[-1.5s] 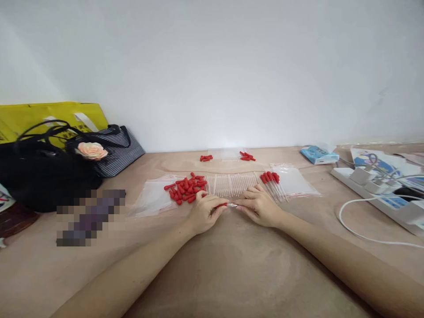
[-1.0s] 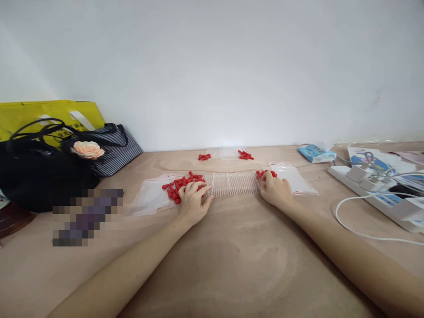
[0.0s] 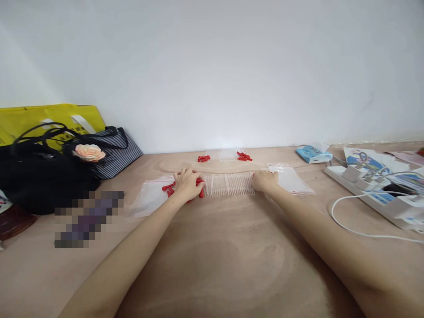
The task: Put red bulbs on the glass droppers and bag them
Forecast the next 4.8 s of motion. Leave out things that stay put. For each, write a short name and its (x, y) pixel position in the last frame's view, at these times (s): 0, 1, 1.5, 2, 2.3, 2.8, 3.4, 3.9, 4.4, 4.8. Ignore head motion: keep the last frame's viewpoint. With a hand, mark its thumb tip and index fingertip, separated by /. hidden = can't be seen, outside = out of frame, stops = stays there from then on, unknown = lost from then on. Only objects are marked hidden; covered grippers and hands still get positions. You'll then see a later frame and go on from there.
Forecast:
red rubber bulb: (185, 175) (209, 214) (216, 202) (216, 202) (217, 207) (221, 214) (223, 207) (220, 211) (256, 174) (255, 176)
clear glass dropper tube: (255, 185) (228, 213) (230, 199) (226, 204) (226, 208) (229, 213) (234, 206) (230, 210) (261, 183) (260, 185)
left hand: (202, 182)/(202, 182) (211, 212)/(212, 213) (218, 203)/(222, 201) (217, 203)/(222, 203) (218, 207)/(221, 209) (222, 215)/(225, 217) (221, 213)/(223, 204) (223, 212)/(223, 212) (218, 210)/(221, 203) (218, 209)/(219, 207)
right hand: (257, 181)/(256, 182) (233, 212)/(238, 212) (237, 201)/(233, 201) (233, 209)/(225, 207) (234, 211)/(226, 210) (233, 214)/(232, 216) (237, 209)/(234, 207) (232, 214)/(230, 210) (261, 181)/(262, 179) (261, 182)/(260, 182)

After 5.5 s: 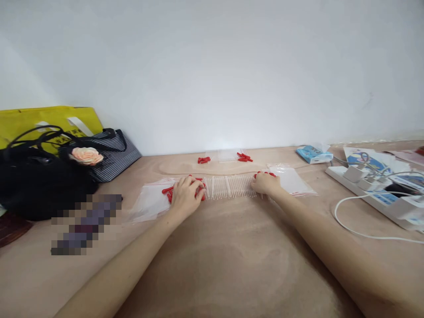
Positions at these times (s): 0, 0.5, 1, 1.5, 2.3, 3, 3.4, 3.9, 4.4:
red rubber bulb: hidden hidden (204, 178) (217, 213) (220, 208) (220, 212) (222, 216) (223, 218) (221, 214)
clear glass dropper tube: hidden (255, 186) (255, 185) (241, 196) (234, 206) (233, 212) (233, 215) stops
left hand: (204, 189)/(203, 189) (205, 183)/(205, 185) (205, 178)/(209, 178) (213, 216)/(219, 212) (220, 210)/(224, 210) (224, 211)/(225, 215) (225, 217)/(226, 220) (227, 218)/(228, 221) (222, 215)/(225, 215)
right hand: (256, 185)/(257, 188) (255, 183)/(256, 184) (255, 181)/(257, 183) (250, 202)/(244, 200) (243, 210)/(239, 210) (240, 214)/(237, 216) (240, 216)/(236, 217) (237, 217)/(235, 223) (237, 218)/(235, 218)

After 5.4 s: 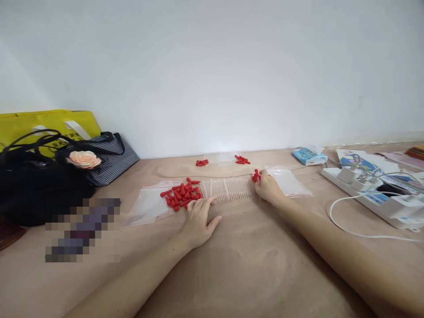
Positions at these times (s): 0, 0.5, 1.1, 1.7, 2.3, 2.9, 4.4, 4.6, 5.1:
red rubber bulb: (256, 173) (251, 173) (250, 169) (256, 175) (255, 177) (252, 173) (251, 179) stops
left hand: (217, 217)/(217, 200) (218, 217)/(218, 201) (218, 217)/(220, 204) (219, 218)/(220, 212) (218, 218)/(220, 215) (219, 219)/(220, 215) (219, 218)/(220, 216) (219, 217)/(219, 216) (198, 193)/(198, 194)
right hand: (260, 182)/(259, 175) (253, 181)/(256, 174) (256, 182)/(257, 175) (260, 183)/(262, 183) (253, 184)/(259, 187) (252, 181)/(258, 191) (253, 185)/(261, 189) (251, 188)/(254, 192) (250, 185)/(254, 189)

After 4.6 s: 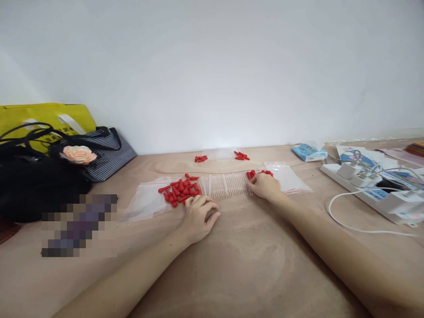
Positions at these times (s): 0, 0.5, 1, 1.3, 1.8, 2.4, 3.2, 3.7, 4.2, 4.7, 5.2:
red rubber bulb: hidden hidden hidden (198, 176) (215, 211) (217, 208) (218, 207) (221, 214) (223, 217) (223, 216) (250, 172)
clear glass dropper tube: hidden (247, 184) (237, 204) (236, 206) (235, 209) (233, 208) (230, 207) (231, 214) (230, 216) (229, 217) (255, 181)
left hand: (217, 213)/(218, 212) (196, 189)/(196, 190) unknown
right hand: (249, 184)/(252, 188) (249, 181)/(253, 185) (245, 208)/(249, 210) (245, 209)/(249, 211) (244, 210)/(249, 211) (240, 207)/(244, 208) (237, 209)/(237, 213) (238, 214)/(237, 217) (233, 216)/(232, 222) (233, 220)/(234, 221) (252, 180)/(254, 178)

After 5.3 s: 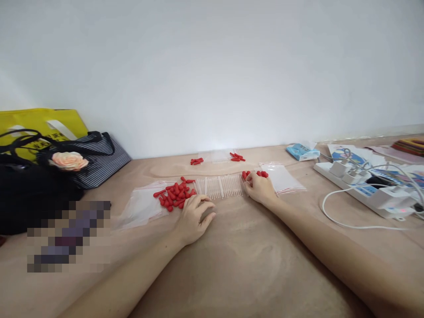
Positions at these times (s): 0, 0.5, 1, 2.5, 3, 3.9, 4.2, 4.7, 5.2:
red rubber bulb: hidden hidden hidden (209, 216) (213, 207) (216, 216) (218, 218) (215, 216) (242, 173)
clear glass dropper tube: hidden hidden (242, 185) (237, 197) (225, 205) (225, 215) (225, 218) (227, 214) (247, 182)
left hand: (212, 213)/(215, 209) (212, 214)/(215, 212) (211, 210)/(212, 210) (216, 218)/(217, 210) (214, 210)/(214, 211) (218, 217)/(219, 220) (220, 220)/(221, 222) (217, 218)/(218, 215) (211, 213)/(212, 203)
right hand: (248, 182)/(248, 181) (244, 182)/(246, 185) (247, 185)/(246, 186) (246, 200)/(242, 203) (234, 208)/(226, 208) (233, 216)/(229, 219) (231, 218)/(227, 221) (233, 215)/(228, 213) (247, 181)/(247, 181)

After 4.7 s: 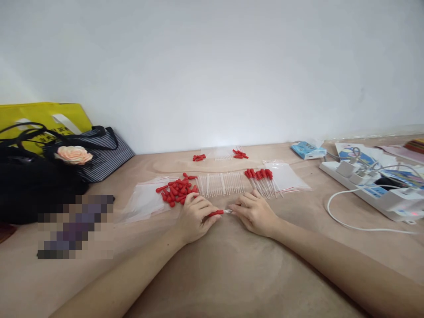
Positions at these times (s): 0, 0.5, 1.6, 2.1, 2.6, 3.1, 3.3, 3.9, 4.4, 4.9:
red rubber bulb: (217, 213) (244, 170) (243, 173) stops
clear glass dropper tube: (229, 211) (250, 180) hidden (250, 185) stops
red rubber bulb: hidden hidden hidden (180, 166) (191, 184) (207, 213) (208, 214) (215, 208) (212, 213) (215, 217)
clear glass dropper tube: hidden hidden (240, 184) (235, 191) (232, 204) (233, 206) (231, 206) (225, 207) (222, 212) (224, 216)
left hand: (219, 215)/(220, 211) (213, 210)/(214, 200) (212, 209)/(212, 207) (184, 169)/(183, 168) unknown
right hand: (234, 212)/(230, 210) (249, 178)/(250, 178) (244, 180)/(244, 183) (241, 195)/(244, 197) (241, 207)/(242, 209) (244, 205)/(242, 209) (244, 206)/(232, 203) (236, 210)/(232, 211) (234, 214)/(228, 214) (233, 216)/(228, 218)

